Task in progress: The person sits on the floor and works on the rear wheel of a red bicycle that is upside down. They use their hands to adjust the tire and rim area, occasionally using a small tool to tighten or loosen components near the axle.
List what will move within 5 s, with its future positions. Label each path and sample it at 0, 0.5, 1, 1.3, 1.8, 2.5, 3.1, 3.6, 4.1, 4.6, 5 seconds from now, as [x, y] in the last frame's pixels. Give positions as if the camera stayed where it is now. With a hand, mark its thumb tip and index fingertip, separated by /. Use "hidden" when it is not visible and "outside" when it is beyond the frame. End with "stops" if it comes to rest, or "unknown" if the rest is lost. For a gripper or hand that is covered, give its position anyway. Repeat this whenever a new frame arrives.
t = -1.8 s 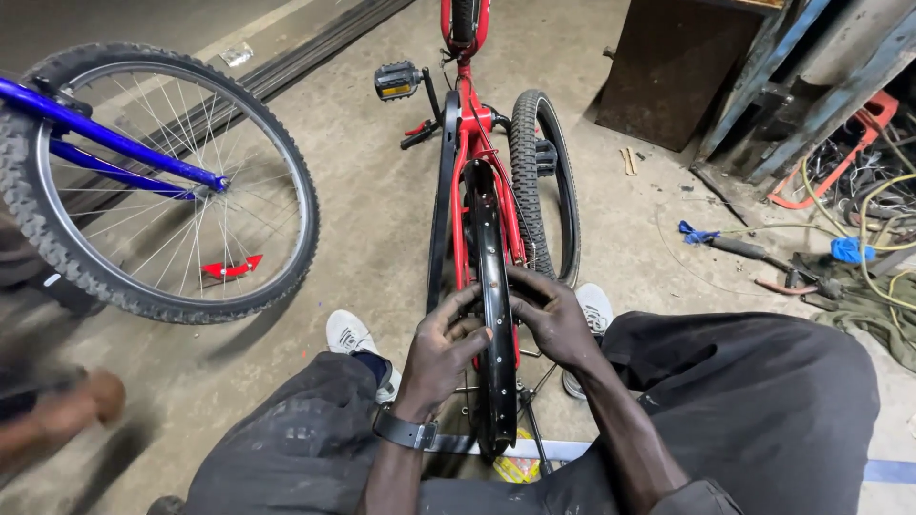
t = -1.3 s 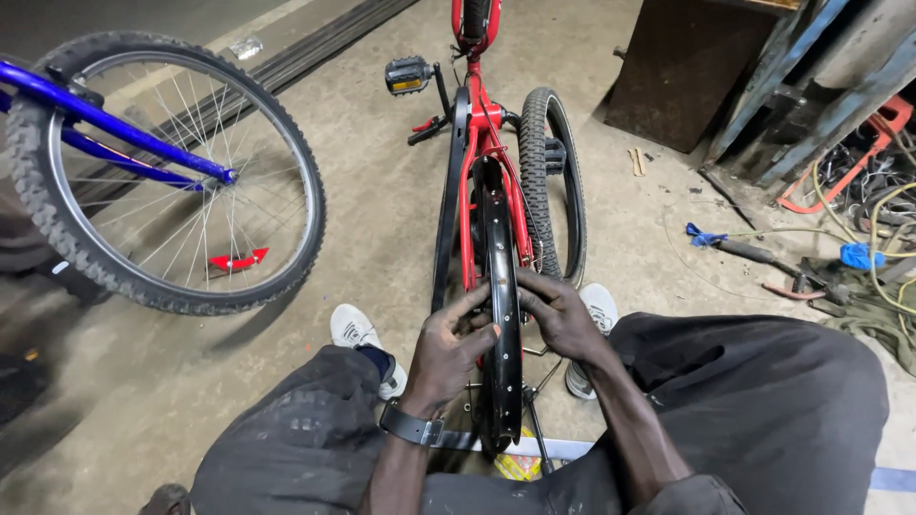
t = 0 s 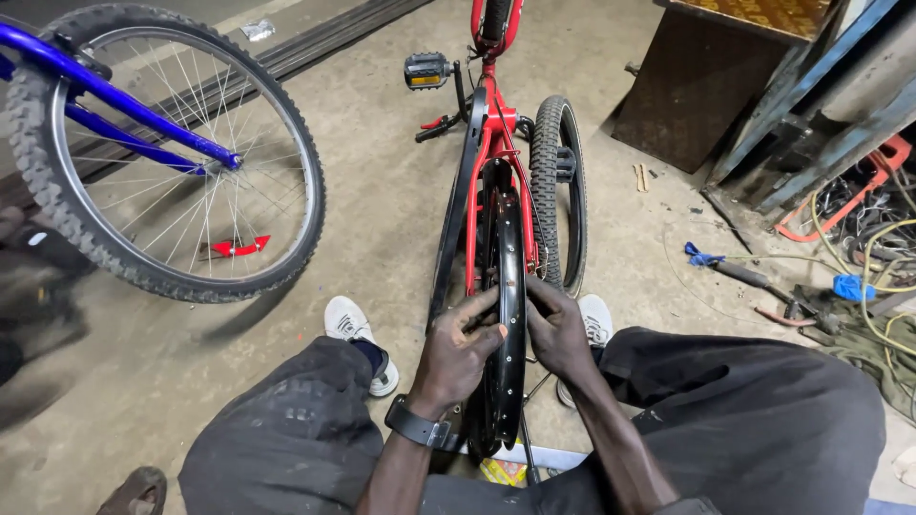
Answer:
left hand: [507, 329]/[501, 286] [504, 327]/[497, 281] [502, 328]/[501, 279] [501, 329]/[499, 281] [503, 326]/[499, 279] [502, 330]/[479, 272] [514, 321]/[488, 274] [510, 320]/[496, 269] [510, 332]/[501, 276] [513, 321]/[498, 281] [512, 319]/[501, 286]
right hand: [517, 294]/[503, 272] [517, 298]/[510, 279] [516, 294]/[518, 264] [518, 293]/[514, 262] [516, 289]/[518, 260] [505, 280]/[522, 287] [516, 283]/[524, 284] [522, 304]/[516, 309] [513, 306]/[511, 301] [513, 293]/[508, 293] [508, 293]/[499, 289]

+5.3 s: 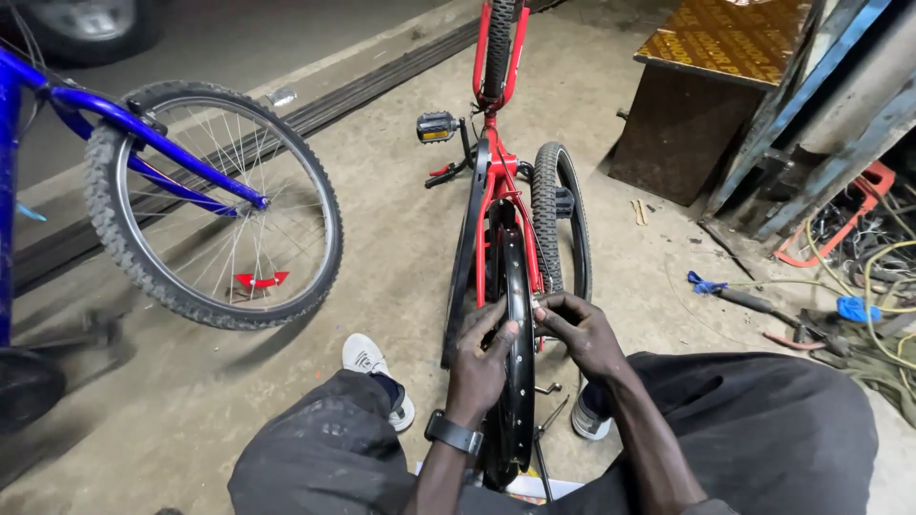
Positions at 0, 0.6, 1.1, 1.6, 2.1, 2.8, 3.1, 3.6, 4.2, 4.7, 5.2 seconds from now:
right hand: [534, 309]/[533, 304] [556, 309]/[556, 307] [552, 313]/[554, 310] [538, 316]/[548, 288] [530, 321]/[540, 289] [525, 316]/[519, 301] [528, 325]/[528, 316] [524, 327]/[531, 310] [525, 322]/[527, 311] [520, 319]/[531, 297] [520, 318]/[525, 300]

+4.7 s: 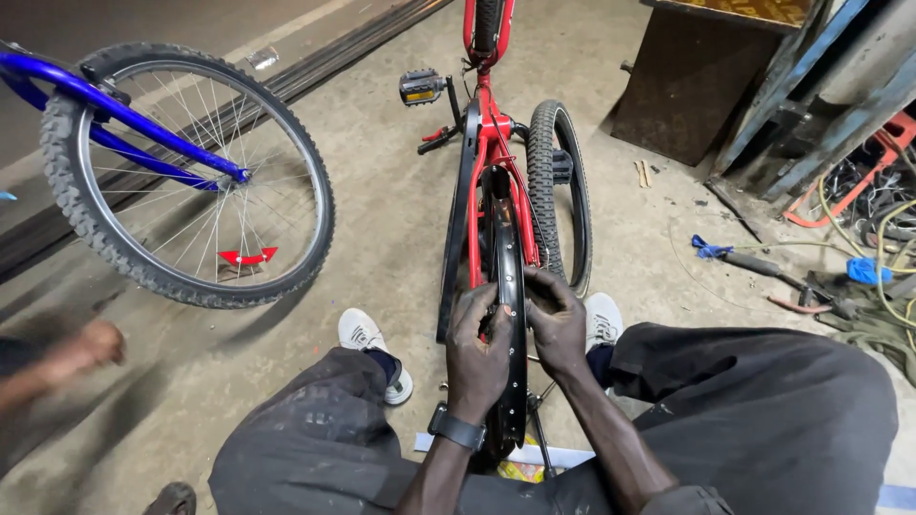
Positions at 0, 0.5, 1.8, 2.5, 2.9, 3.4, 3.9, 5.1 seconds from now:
black bicycle wheel without tire: [505, 315] [505, 317] [505, 318] [504, 325] [503, 329] [502, 343] stops
small round metal spoke wrench: hidden hidden hidden hidden hidden hidden [558, 267] [564, 308]
left hand: [502, 311]/[501, 287] [501, 309]/[501, 284] [503, 320]/[479, 285] [506, 322]/[489, 281] [503, 329]/[468, 276] [488, 321]/[478, 289] [488, 344]/[495, 324] [480, 333]/[491, 316]
right hand: [514, 299]/[525, 275] [514, 298]/[519, 278] [511, 291]/[525, 291] [515, 297]/[520, 277] [512, 292]/[519, 279] [513, 289]/[513, 284] [564, 263]/[566, 266] [565, 300]/[566, 306]

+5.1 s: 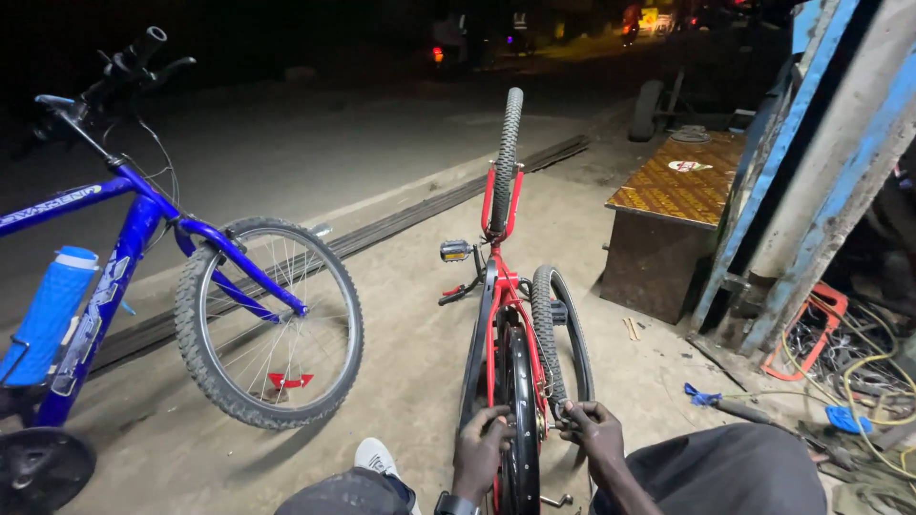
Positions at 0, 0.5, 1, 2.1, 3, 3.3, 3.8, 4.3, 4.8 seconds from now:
left hand: [502, 419]/[510, 409] [503, 419]/[510, 411] [511, 427]/[512, 445] [507, 434]/[510, 437] [496, 460]/[495, 475] [498, 466]/[494, 478] [513, 463]/[516, 471] [511, 455]/[519, 488] [510, 458]/[501, 476]

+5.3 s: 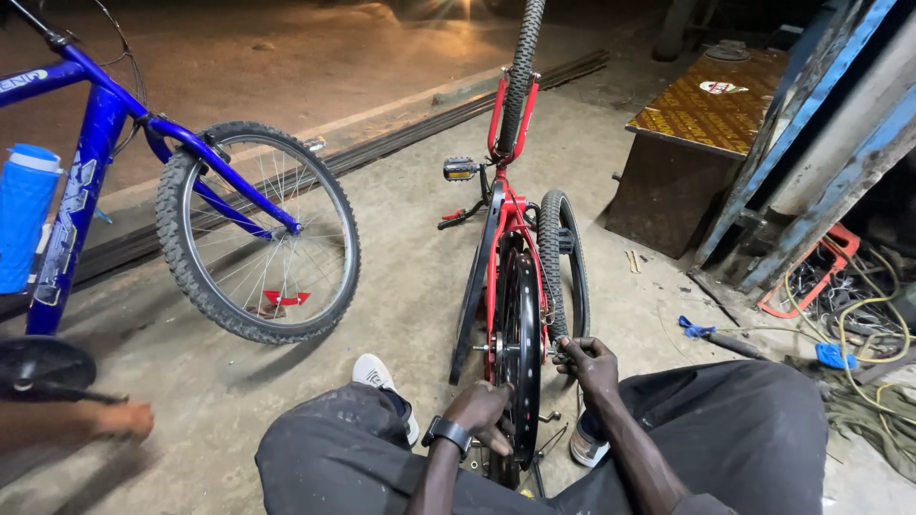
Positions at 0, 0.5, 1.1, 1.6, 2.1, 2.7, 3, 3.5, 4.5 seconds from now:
left hand: [514, 386]/[493, 389] [515, 386]/[498, 397] [512, 380]/[500, 391] [501, 352]/[505, 348] [519, 357]/[513, 332] [523, 357]/[516, 335] [522, 357]/[517, 336] [521, 355]/[519, 339] [513, 353]/[517, 350]

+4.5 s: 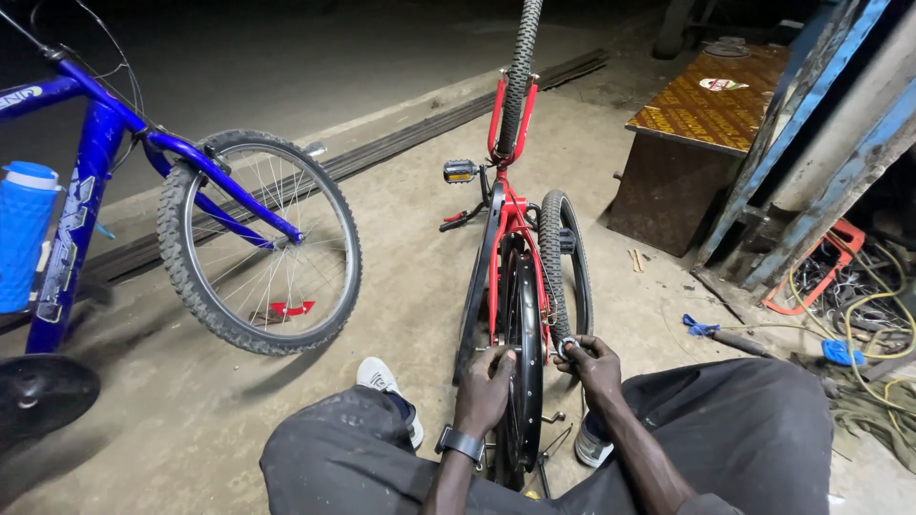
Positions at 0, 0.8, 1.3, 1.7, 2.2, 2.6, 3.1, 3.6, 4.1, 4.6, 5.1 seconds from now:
left hand: [511, 353]/[515, 349] [516, 353]/[515, 330] [501, 347]/[513, 365] [504, 351]/[514, 361] [504, 352]/[512, 359] [505, 352]/[508, 353] [507, 353]/[508, 352] [515, 376]/[512, 371] [515, 382]/[510, 376] [514, 380]/[507, 355] [510, 387]/[515, 381]

